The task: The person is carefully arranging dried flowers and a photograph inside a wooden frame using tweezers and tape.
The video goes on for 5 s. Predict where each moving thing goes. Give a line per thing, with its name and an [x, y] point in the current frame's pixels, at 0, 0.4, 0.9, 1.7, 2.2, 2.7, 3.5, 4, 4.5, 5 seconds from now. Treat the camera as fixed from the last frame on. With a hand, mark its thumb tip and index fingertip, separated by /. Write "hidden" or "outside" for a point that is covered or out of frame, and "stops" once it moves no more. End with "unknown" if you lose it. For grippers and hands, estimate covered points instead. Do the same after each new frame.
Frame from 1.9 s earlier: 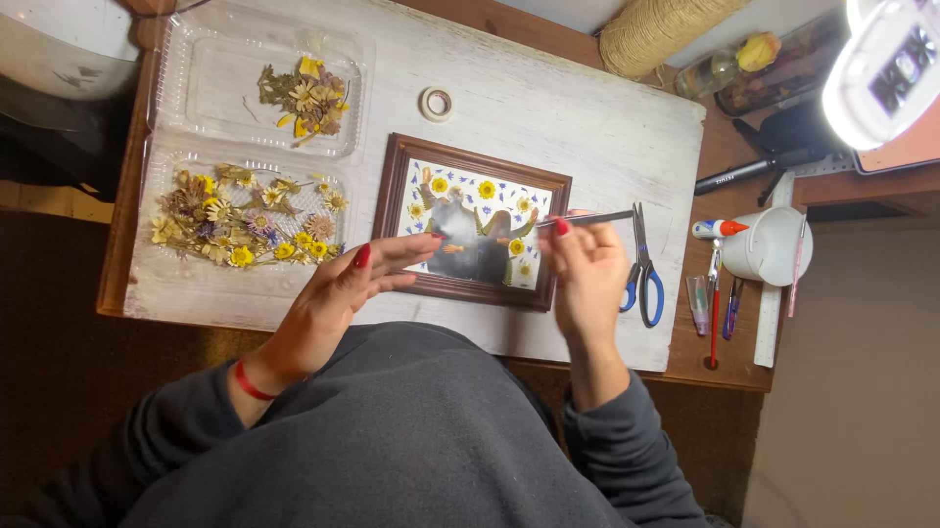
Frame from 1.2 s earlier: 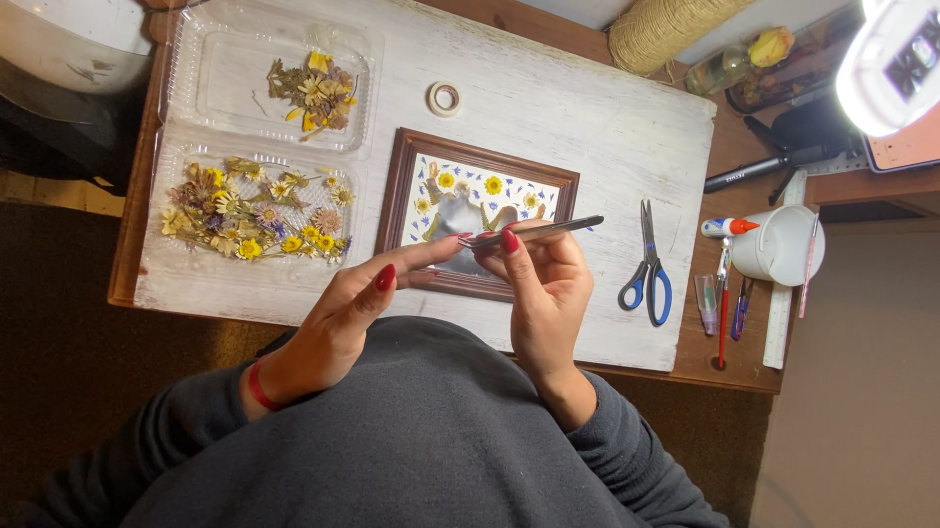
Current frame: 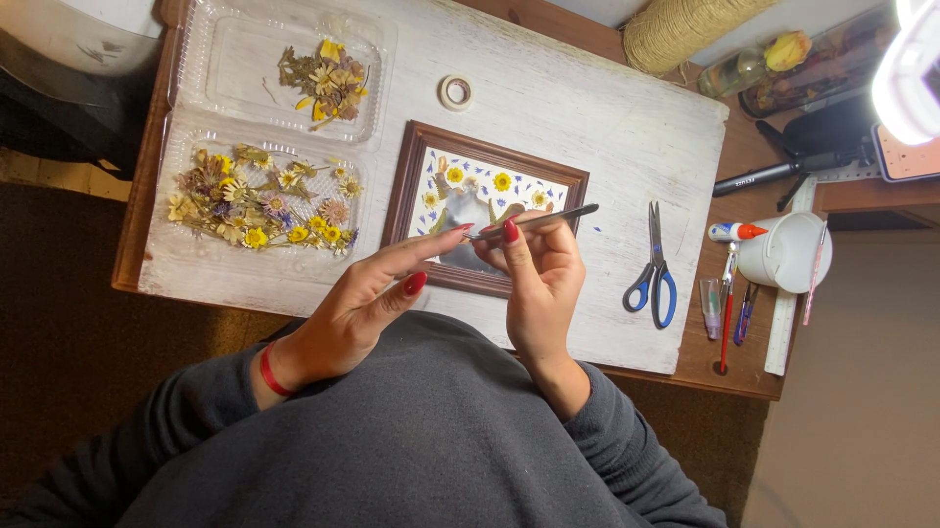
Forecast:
metal tweezers: [538, 221] [536, 223] [537, 219] [536, 222] [537, 225] [538, 226] [532, 222] [498, 220] [470, 224] [468, 228]
left hand: [418, 282]/[459, 235] [421, 287]/[459, 237] [428, 288]/[459, 232] [427, 285]/[455, 232] [431, 290]/[456, 236] [427, 289]/[455, 234] [421, 289]/[447, 221] [381, 250]/[388, 238] [382, 273]/[379, 269] [404, 289]/[404, 257]
right hand: [510, 230]/[510, 222] [505, 231]/[508, 225] [513, 228]/[511, 220] [494, 232]/[500, 220] [496, 232]/[504, 225] [494, 235]/[502, 229] [492, 232]/[496, 229] [473, 230]/[473, 229] [444, 236]/[463, 227] [439, 236]/[459, 230]

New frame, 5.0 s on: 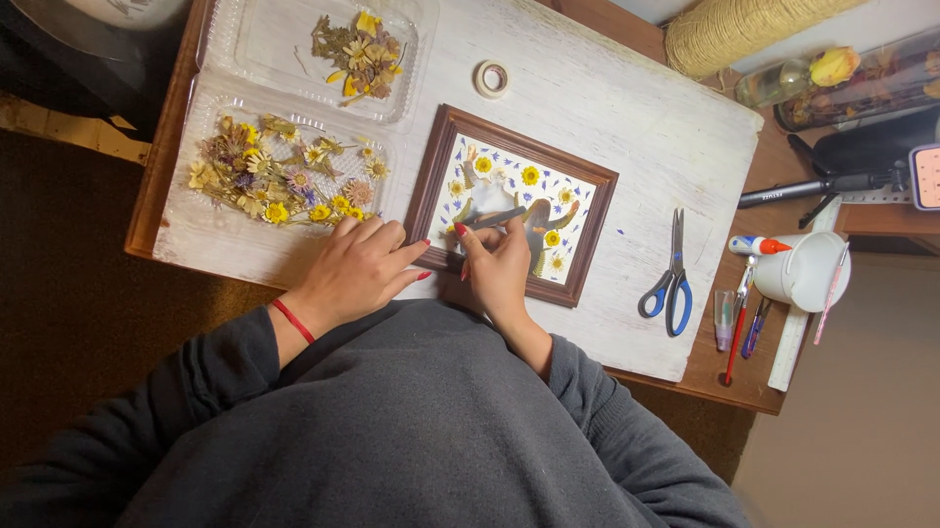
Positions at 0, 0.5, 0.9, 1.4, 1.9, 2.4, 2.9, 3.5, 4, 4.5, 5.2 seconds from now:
metal tweezers: [489, 221] [488, 221] [489, 222] [488, 221] [488, 221] [484, 222] [482, 222] [636, 217] [668, 245] [667, 237] [645, 218]
tiny blue petal: [620, 230] [620, 230] [620, 230] [620, 230] [620, 230] [620, 230] [620, 230] [620, 230] [620, 230] [620, 230] [589, 225]
right hand: [460, 227]/[480, 223] [459, 227]/[480, 228] [459, 228]/[479, 225] [461, 227]/[479, 226] [463, 229]/[480, 227] [461, 231]/[477, 229] [460, 231]/[474, 228] [605, 212]/[616, 211] [644, 240]/[648, 240] [640, 233]/[646, 234] [617, 221]/[620, 218]

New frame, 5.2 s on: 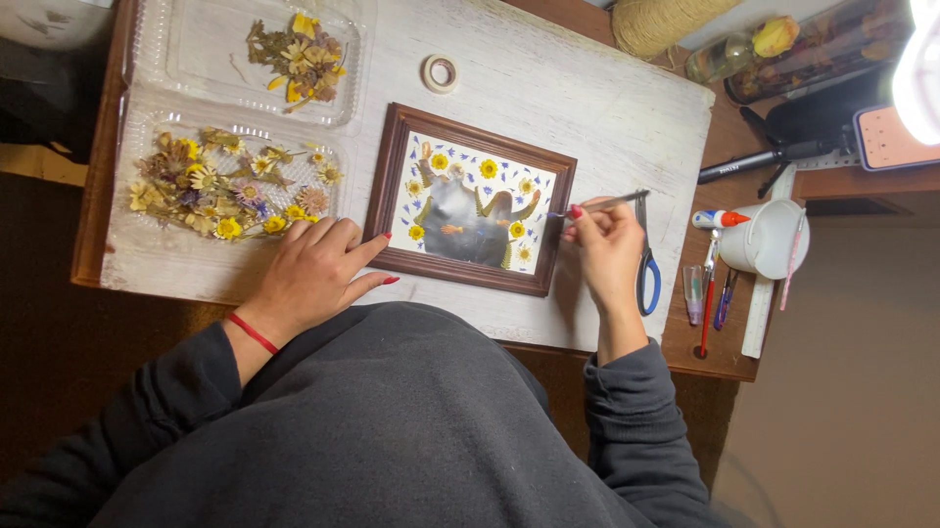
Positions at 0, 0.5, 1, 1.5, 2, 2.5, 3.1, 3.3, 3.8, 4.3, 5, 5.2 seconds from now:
metal tweezers: [608, 204] [442, 187] [420, 187] [422, 187] [423, 189] [423, 189] [429, 189] [429, 189] [435, 190] [440, 195] [448, 215] [448, 215]
right hand: [581, 209]/[583, 205] [428, 212]/[432, 203] [411, 217]/[414, 206] [413, 215]/[418, 205] [414, 217]/[427, 210] [413, 215]/[423, 208] [420, 213]/[422, 203] [418, 215]/[421, 205] [419, 212]/[426, 200] [421, 215]/[433, 210] [424, 225]/[438, 226] [423, 226]/[436, 225]

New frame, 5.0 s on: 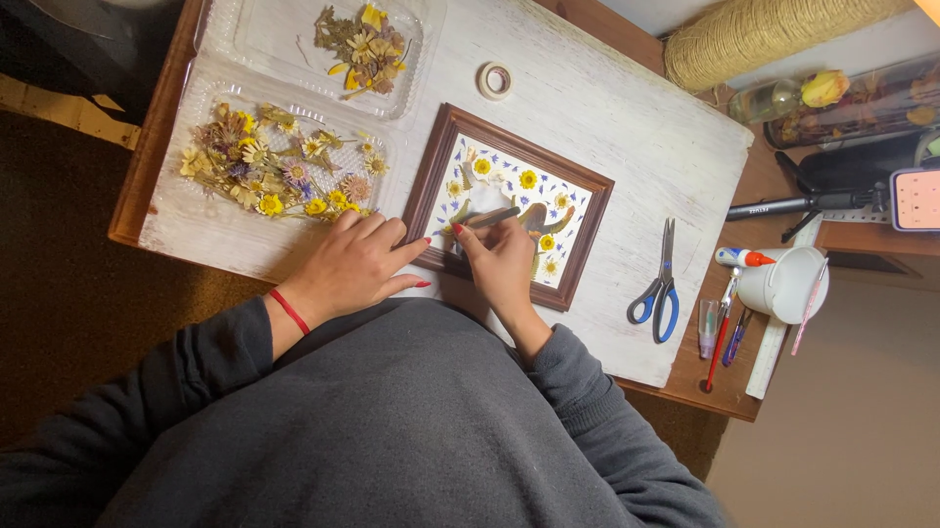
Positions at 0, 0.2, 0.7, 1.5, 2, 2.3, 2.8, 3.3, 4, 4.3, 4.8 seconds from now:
metal tweezers: [485, 220] [485, 220] [484, 221] [487, 219] [467, 245] [459, 238] [451, 242] [451, 244] [539, 250] [559, 265] [601, 278]
left hand: [419, 286]/[423, 244] [420, 287]/[426, 244] [420, 286]/[428, 241] [423, 286]/[425, 239] [419, 286]/[425, 245] [411, 279]/[414, 244] [409, 280]/[413, 243] [408, 277]/[411, 243] [427, 292]/[430, 232] [433, 292]/[431, 215] [433, 296]/[438, 217]
right hand: [461, 227]/[473, 230] [460, 227]/[472, 228] [461, 228]/[470, 227] [463, 225]/[474, 223] [457, 261]/[449, 240] [449, 257]/[442, 235] [443, 259]/[438, 233] [442, 263]/[435, 237] [528, 256]/[505, 239] [555, 271]/[533, 251] [614, 275]/[586, 279]

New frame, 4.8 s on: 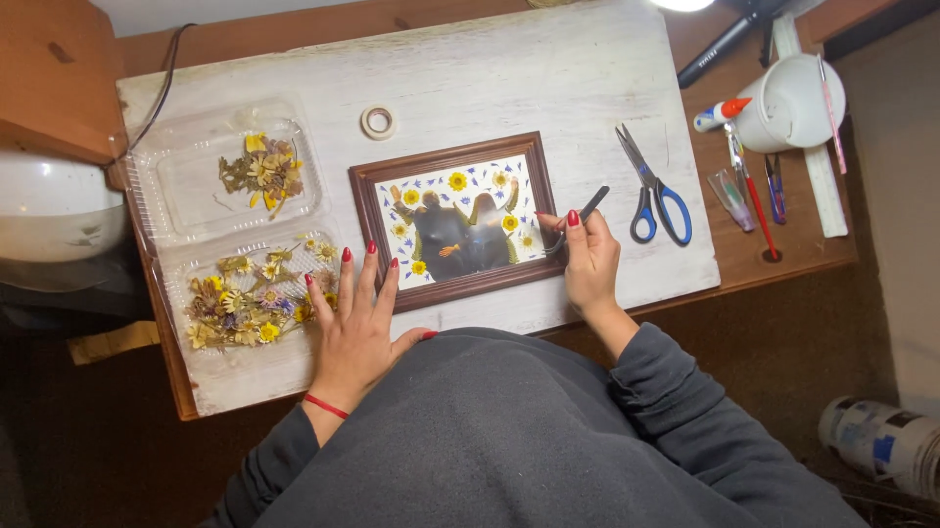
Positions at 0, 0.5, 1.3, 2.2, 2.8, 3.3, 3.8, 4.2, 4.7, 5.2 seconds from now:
metal tweezers: [583, 216] [581, 209] [601, 182] [580, 190] stops
small roll of white tape: [378, 122] [378, 122] [378, 122] [456, 204] [443, 297] [439, 326] [440, 315] [451, 315] [450, 303] [377, 276]
left hand: [430, 331]/[394, 266] [440, 334]/[402, 272] [340, 187]/[341, 181] [445, 239]/[442, 222] [421, 341]/[434, 329] [453, 386]/[417, 362] [447, 364]/[443, 332] [454, 360]/[449, 321] [452, 350]/[447, 310] [379, 323]/[360, 287]
right hand: [573, 215]/[557, 231] [570, 208]/[554, 225] [593, 187]/[599, 201] [494, 230]/[491, 201] [468, 337]/[470, 326] [460, 370]/[462, 360] [452, 349]/[455, 340] [473, 326]/[468, 316] [634, 223]/[643, 208] [650, 232]/[670, 213]

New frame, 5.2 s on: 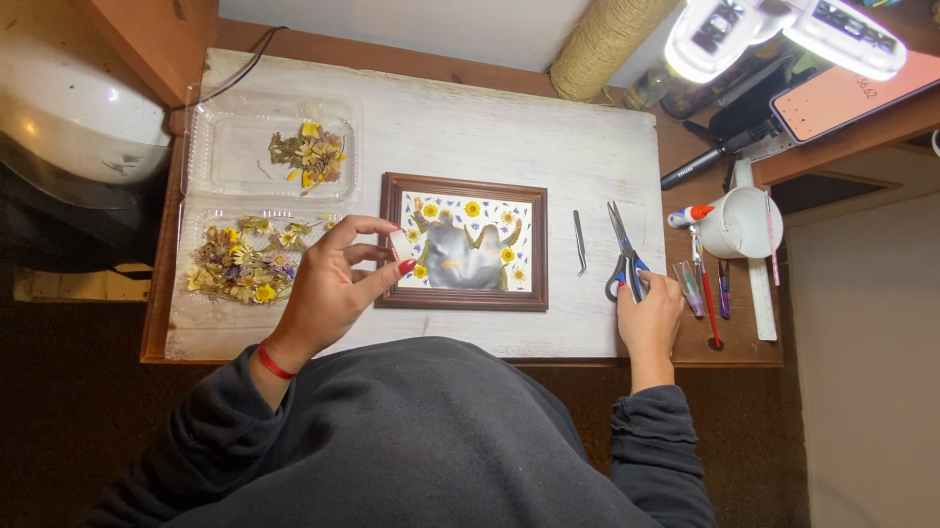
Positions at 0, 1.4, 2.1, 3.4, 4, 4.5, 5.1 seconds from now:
small roll of white tape: [399, 246] [421, 280] [422, 280] [434, 293] [436, 292] [441, 294] [411, 137]
blue and black scissors: [627, 257] [549, 267] [550, 267] [544, 275] [542, 279] [543, 287] [650, 281]
left hand: [404, 268]/[397, 235] [424, 307]/[430, 268] [427, 307]/[433, 268] [438, 316]/[446, 280] [439, 314]/[448, 279] [438, 312]/[448, 270] [419, 148]/[419, 113]
right hand: [625, 286]/[643, 274] [578, 292]/[550, 256] [582, 292]/[554, 253] [578, 300]/[546, 264] [577, 303]/[548, 270] [568, 311]/[547, 275] [647, 301]/[664, 296]

